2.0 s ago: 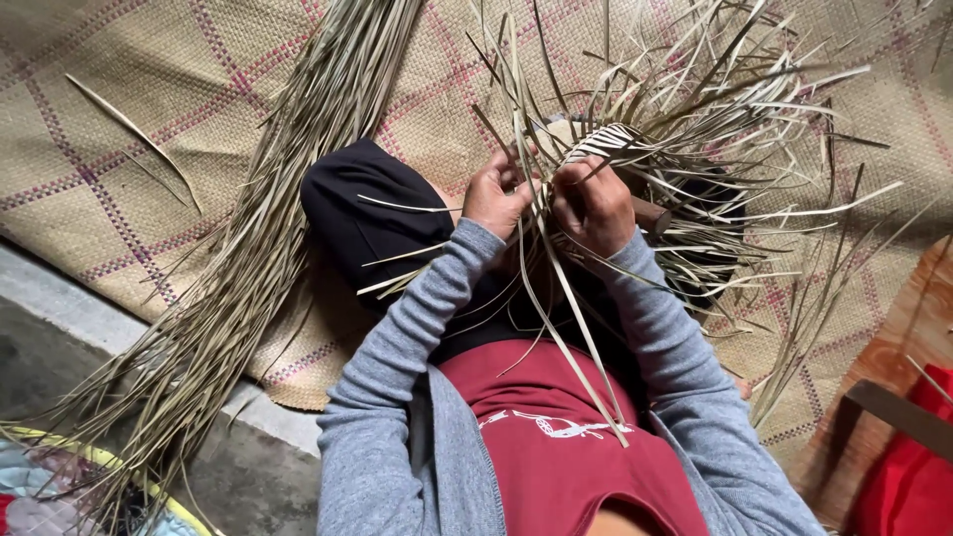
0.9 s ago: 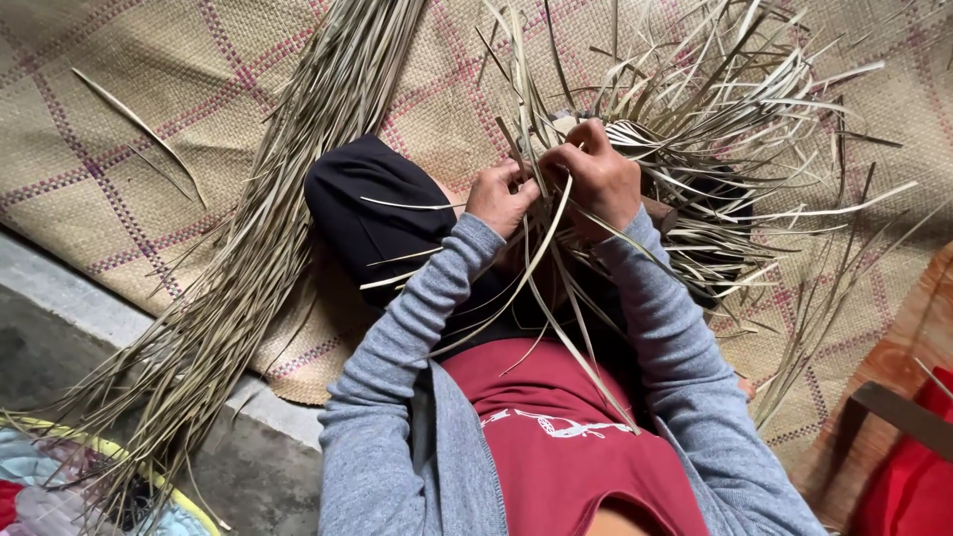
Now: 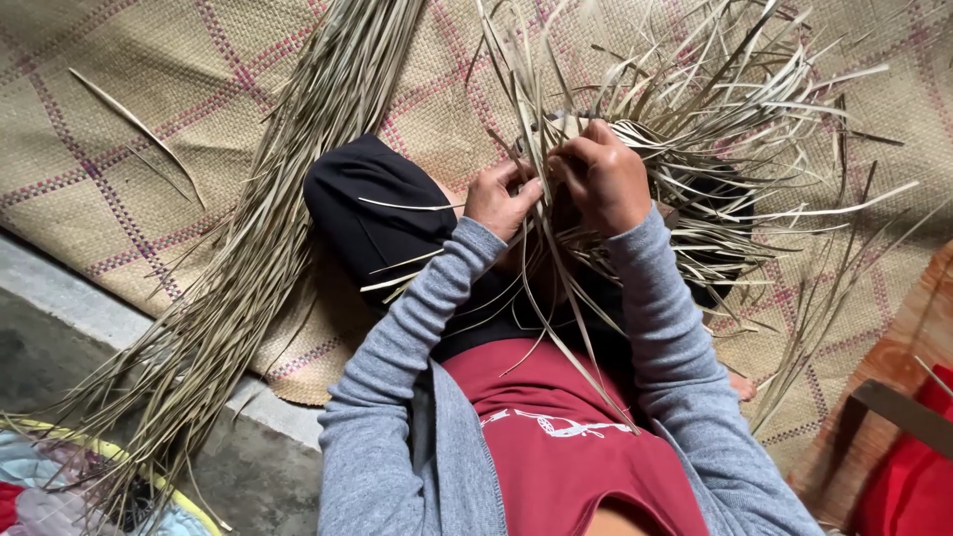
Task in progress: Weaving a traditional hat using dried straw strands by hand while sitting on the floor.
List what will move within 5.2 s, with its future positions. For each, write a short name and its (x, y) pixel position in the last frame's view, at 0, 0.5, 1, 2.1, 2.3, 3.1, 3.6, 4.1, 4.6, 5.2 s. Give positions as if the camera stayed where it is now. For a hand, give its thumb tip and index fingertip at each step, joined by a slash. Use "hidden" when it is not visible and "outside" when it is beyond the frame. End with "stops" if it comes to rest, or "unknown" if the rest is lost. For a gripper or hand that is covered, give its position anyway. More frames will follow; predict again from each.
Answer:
right hand: (555, 163)/(560, 157) (552, 159)/(558, 154) (559, 152)/(573, 154) (538, 176)/(546, 168) (555, 188)/(559, 191) (557, 153)/(576, 153) (554, 169)/(558, 164) (561, 175)/(560, 173) (551, 132)/(571, 139) (563, 210)/(561, 204)

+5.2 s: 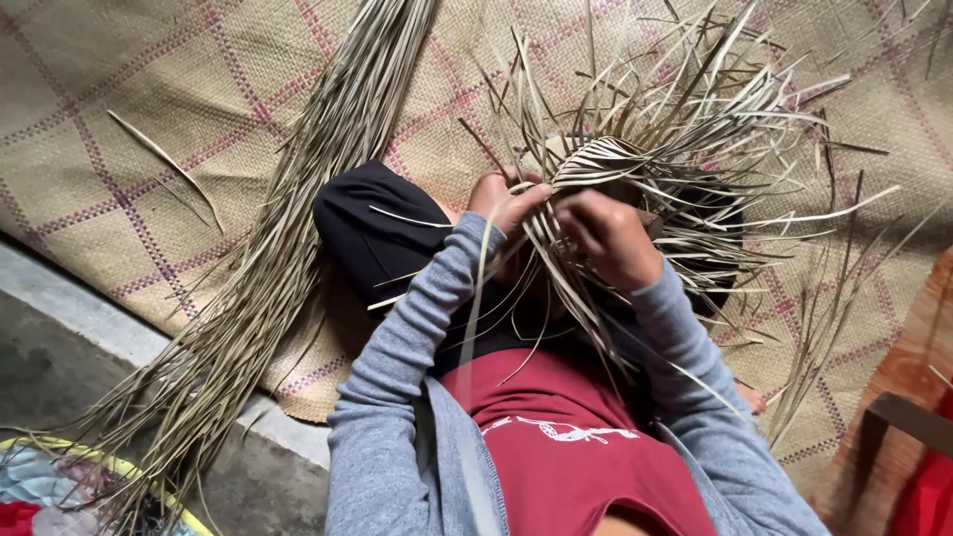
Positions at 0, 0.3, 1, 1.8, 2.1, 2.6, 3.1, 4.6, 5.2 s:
left hand: (549, 191)/(539, 184) (548, 189)/(542, 182) (548, 185)/(542, 177) (551, 188)/(545, 184) (559, 191)/(549, 188) (559, 203)/(545, 184) (553, 192)/(547, 184) (555, 180)/(541, 187) (516, 209)/(513, 201)
right hand: (561, 220)/(560, 214) (557, 174)/(547, 164) (560, 252)/(556, 230) (607, 245)/(613, 247) (589, 217)/(582, 216) (567, 198)/(581, 191) (575, 139)/(582, 152) (470, 238)/(474, 229) (451, 258)/(456, 261)

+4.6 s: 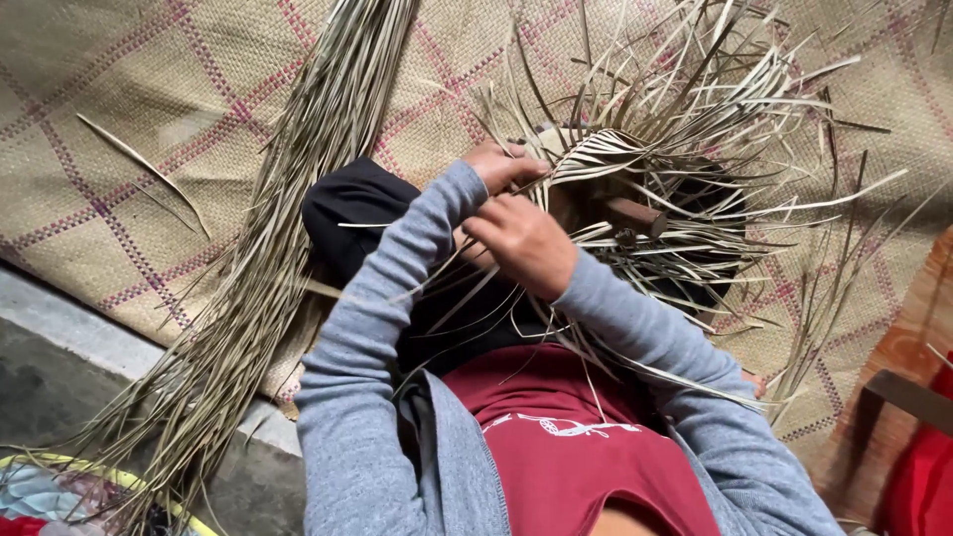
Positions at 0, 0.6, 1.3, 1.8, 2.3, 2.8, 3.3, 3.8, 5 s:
partly woven straw hat on wooden form: (602, 170) (600, 167) (594, 165) (594, 161) stops
left hand: (549, 171)/(535, 178) (510, 202)/(507, 193) (511, 192)/(511, 191) (504, 185)/(512, 181) (513, 185)/(520, 180) (507, 184)/(512, 179) (504, 188)/(511, 178) (516, 181)/(517, 183) (517, 176)/(520, 177)
right hand: (461, 234)/(466, 225) (446, 254)/(451, 256) (549, 195)/(547, 164) (575, 169)/(570, 156) (516, 182)/(520, 175) (502, 175)/(526, 167) (516, 159)/(507, 156) (524, 201)/(515, 195) (531, 185)/(524, 177)

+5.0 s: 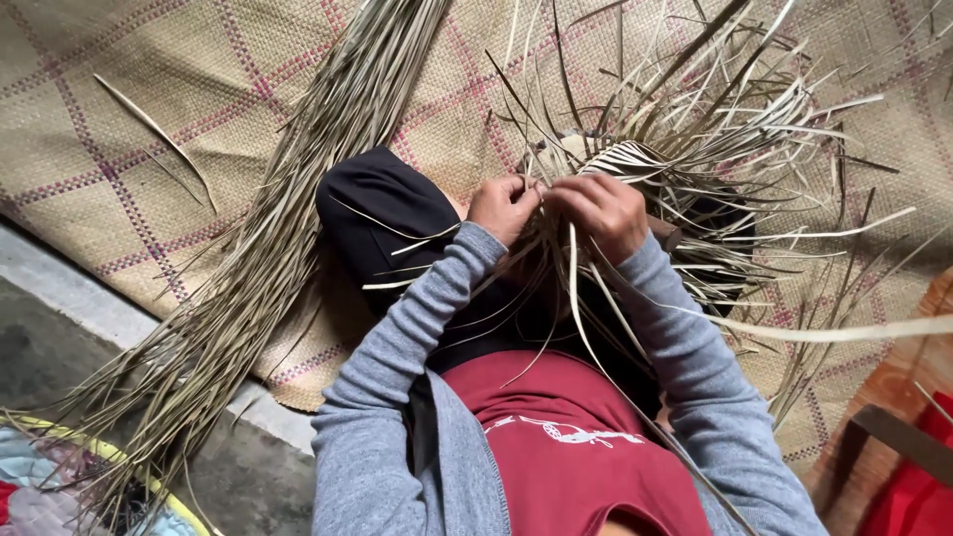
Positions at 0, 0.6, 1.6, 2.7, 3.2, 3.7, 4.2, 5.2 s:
partly woven straw hat on wooden form: (612, 180) (617, 184) (614, 184) (615, 185) (619, 187) (619, 187) (615, 188) (625, 194)
left hand: (538, 190)/(540, 191) (534, 193)/(536, 185) (546, 195)/(542, 198) (554, 191)/(552, 187) (553, 191)/(551, 192) (550, 192)/(551, 181) (555, 191)/(553, 187) (561, 190)/(546, 194)
right hand: (558, 200)/(550, 192) (547, 180)/(558, 175) (568, 185)/(564, 186) (568, 208)/(558, 213) (568, 142)/(565, 137) (566, 185)/(575, 183) (567, 173)/(572, 172) (587, 271)/(589, 265)

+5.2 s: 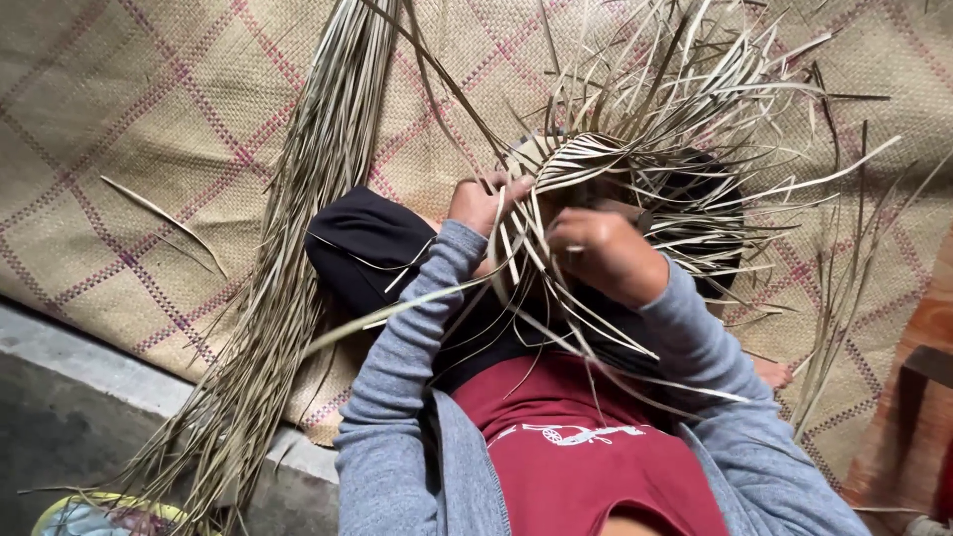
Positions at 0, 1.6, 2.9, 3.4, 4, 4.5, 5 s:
partly woven straw hat on wooden form: (588, 176) (588, 169) (589, 171) (575, 178) (571, 176) (565, 179) (563, 180)
left hand: (528, 185)/(518, 190) (533, 175)/(524, 183) (477, 181)/(469, 179) (501, 204)/(501, 199) (486, 219)/(484, 213) (472, 213)/(477, 218) (472, 220)/(473, 224)
right hand: (559, 260)/(559, 255) (751, 65)/(756, 98) (588, 259)/(558, 248) (496, 203)/(487, 203) (510, 212)/(503, 201) (486, 201)/(489, 203) (480, 204)/(482, 196)

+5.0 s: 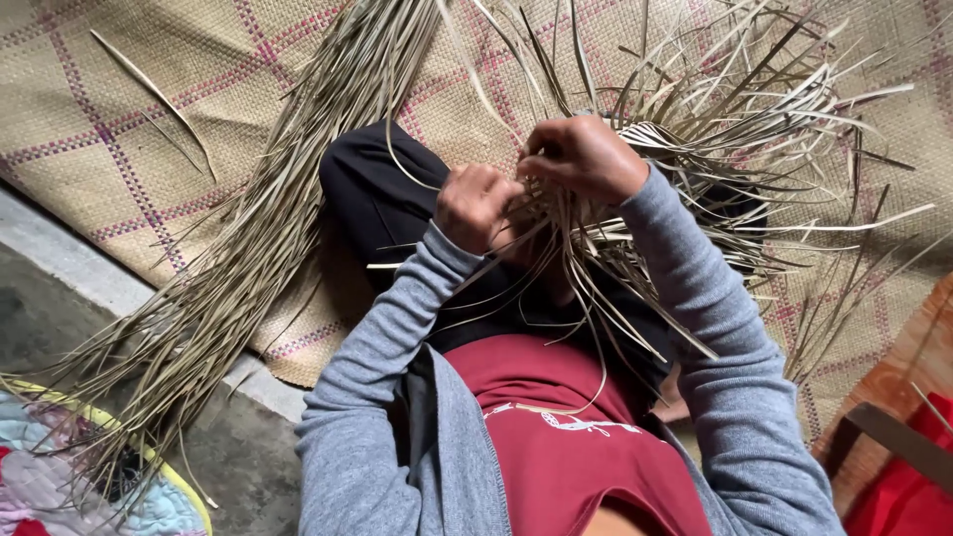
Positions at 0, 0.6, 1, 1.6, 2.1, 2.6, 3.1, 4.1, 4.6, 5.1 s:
partly woven straw hat on wooden form: (621, 164) (628, 163) (633, 164) (635, 161) (638, 155) (630, 159) (626, 169) (641, 175) stops
left hand: (517, 183)/(517, 188) (530, 182)/(530, 183) (531, 188)/(525, 181) (524, 201)/(539, 180) (526, 178)/(526, 174) (538, 146)/(539, 131) (534, 173)/(530, 148) (466, 172)/(453, 176) (601, 225)/(653, 136) (583, 199)/(628, 139)
right hand: (526, 169)/(529, 161) (553, 230)/(556, 233) (537, 248)/(534, 241) (613, 226)/(604, 221) (666, 197)/(675, 185) (649, 200)/(661, 192) (652, 213)/(663, 200) (667, 192)/(673, 175) (666, 173)/(668, 144) (720, 159)/(718, 153)

